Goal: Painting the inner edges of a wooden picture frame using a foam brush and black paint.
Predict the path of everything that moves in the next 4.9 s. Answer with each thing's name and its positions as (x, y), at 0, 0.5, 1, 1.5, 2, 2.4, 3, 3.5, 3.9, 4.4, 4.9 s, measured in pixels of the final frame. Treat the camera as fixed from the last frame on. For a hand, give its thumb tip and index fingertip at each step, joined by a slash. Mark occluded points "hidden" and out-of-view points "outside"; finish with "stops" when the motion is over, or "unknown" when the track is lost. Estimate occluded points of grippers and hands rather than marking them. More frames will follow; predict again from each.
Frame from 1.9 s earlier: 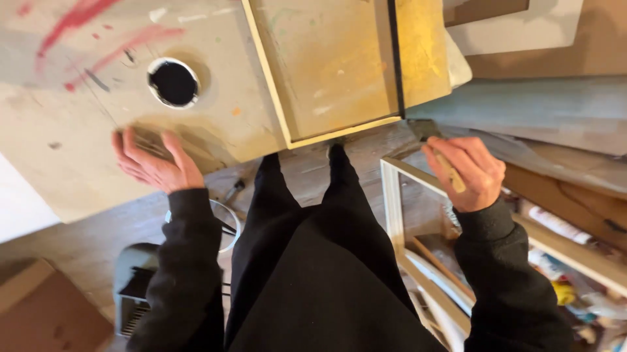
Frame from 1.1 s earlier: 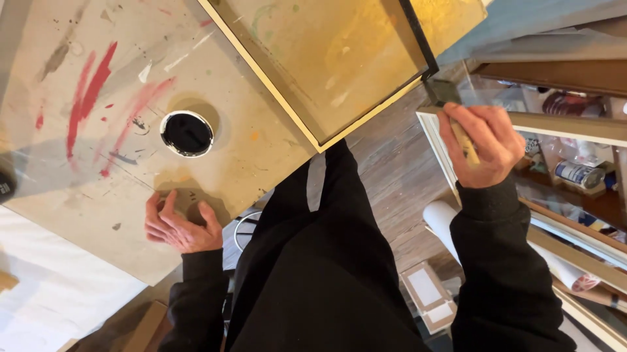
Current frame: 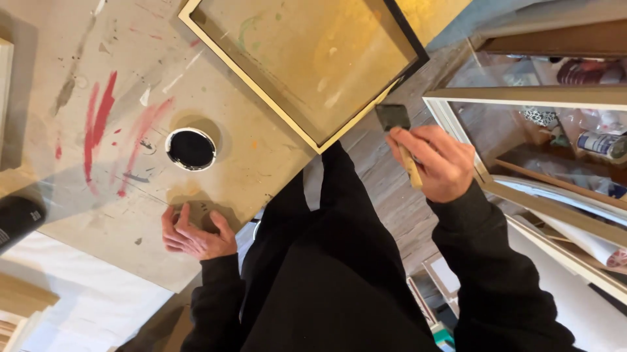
black foam brush with wooden handle: (403, 144) (404, 126) (409, 122) (380, 155) (394, 148) (372, 147) (384, 148) (371, 151) (378, 149) (399, 137) (386, 149)
right hand: (403, 132)/(410, 125) (396, 119)/(402, 107) (392, 121)/(398, 111) (372, 151)/(376, 140) (371, 149)/(377, 146) (355, 143)/(361, 142) (364, 144)/(369, 142) (358, 149)/(364, 145) (359, 148)/(364, 145) (381, 132)/(385, 130) (373, 143)/(379, 139)

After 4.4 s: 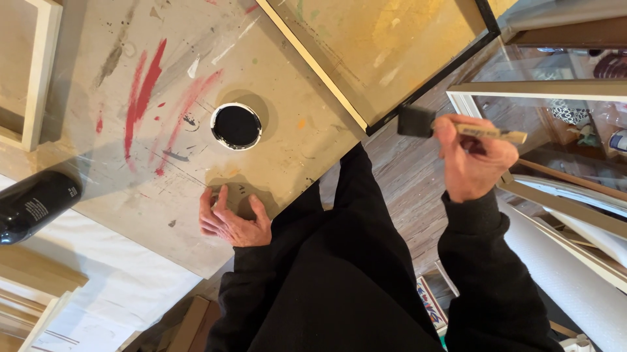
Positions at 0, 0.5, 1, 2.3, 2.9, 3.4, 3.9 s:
black foam brush with wooden handle: (458, 128) (441, 142) (439, 139) (559, 69) (366, 120) (271, 105) (277, 86)
left hand: (253, 194)/(224, 188) (252, 194)/(224, 188) (252, 194)/(224, 188) (251, 198)/(226, 193) (273, 192)/(245, 185) (270, 186)/(238, 178) (269, 180)/(234, 175)
right hand: (438, 122)/(441, 120) (427, 134)/(434, 130) (428, 131)/(434, 126) (542, 62)/(538, 70) (359, 119)/(357, 107) (262, 116)/(262, 107) (267, 100)/(268, 93)

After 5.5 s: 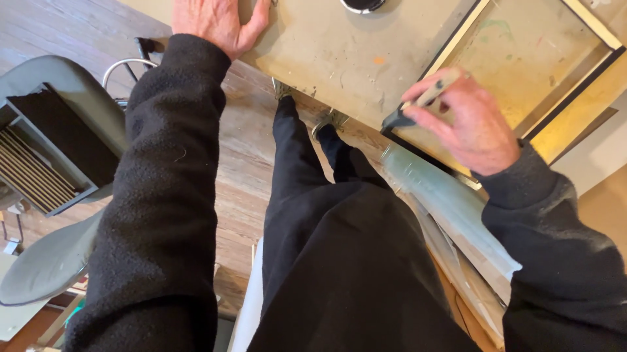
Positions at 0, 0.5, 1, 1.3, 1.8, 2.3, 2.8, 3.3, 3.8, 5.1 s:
black foam brush with wooden handle: (421, 101) (424, 108) (440, 79) (471, 47) (447, 104) (439, 115) (497, 63) (490, 67) (457, 97) outside
right hand: (407, 114)/(410, 103) (416, 116)/(419, 109) (427, 94)/(433, 85) (458, 54)/(469, 44) (434, 110)/(443, 102) (423, 120)/(433, 113) (485, 60)/(491, 57) (484, 59)/(491, 60) (450, 91)/(461, 85) outside

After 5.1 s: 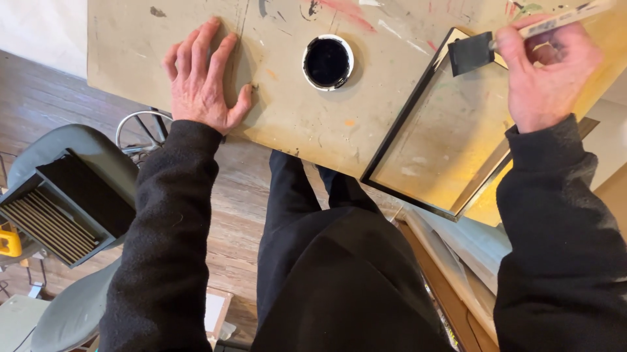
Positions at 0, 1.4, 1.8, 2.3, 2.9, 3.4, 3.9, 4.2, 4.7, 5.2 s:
black foam brush with wooden handle: (524, 32) (513, 49) (515, 46) (501, 62) (519, 57) (475, 90) (477, 68) (413, 159) (395, 185) (400, 193)
right hand: (497, 41)/(504, 38) (500, 48)/(505, 44) (499, 47)/(505, 43) (490, 53)/(500, 52) (490, 61)/(502, 55) (450, 97)/(473, 74) (457, 78)/(464, 75) (414, 160)/(411, 148) (406, 179)/(394, 173) (401, 193)/(395, 183)

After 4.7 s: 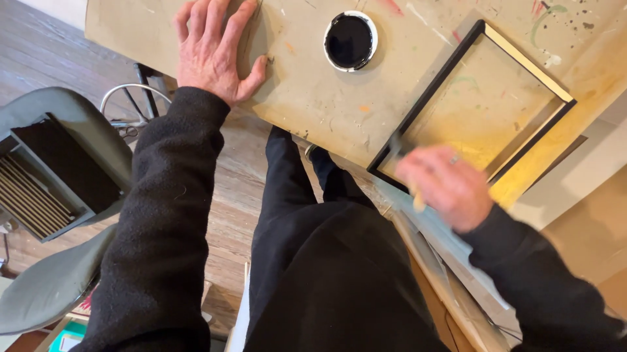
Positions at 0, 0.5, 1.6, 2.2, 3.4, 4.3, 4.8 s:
black foam brush with wooden handle: (407, 173) (411, 181) (557, 99) (565, 42) (552, 104) (520, 120) (534, 124)
left hand: (252, 62)/(246, 3) (255, 59)/(247, 5) (258, 61)/outside (255, 64)/(244, 4) (234, 55)/(233, 1) (223, 54)/(219, 2) (222, 54)/(218, 2)
right hand: (418, 168)/(408, 160) (412, 182)/(408, 170) (547, 94)/(562, 90) (559, 34)/(576, 29) (543, 91)/(552, 98) (516, 110)/(527, 114) (529, 111)/(536, 119)

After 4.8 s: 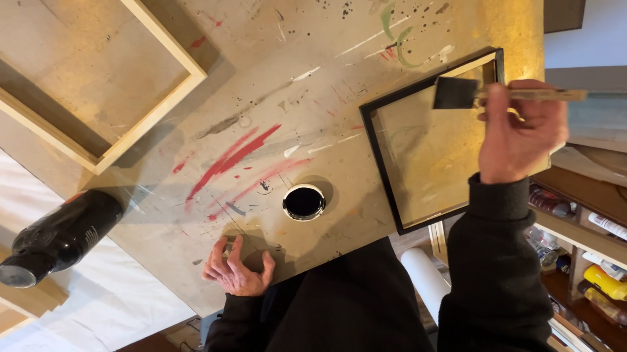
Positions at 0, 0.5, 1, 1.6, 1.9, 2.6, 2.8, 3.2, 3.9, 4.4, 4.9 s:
black foam brush with wooden handle: (506, 94) (565, 69) (561, 71) (555, 76) (562, 71) (569, 68) (538, 87) (543, 83) (558, 81) (574, 87) (495, 109)
right hand: (489, 89)/(504, 86) (565, 63)/(582, 57) (563, 63)/(582, 55) (559, 74)/(575, 66) (564, 68)/(581, 59) (569, 66)/(586, 55) (548, 74)/(561, 73) (546, 75)/(562, 68) (549, 72)/(564, 67) (562, 76)/(575, 71) (491, 95)/(496, 100)

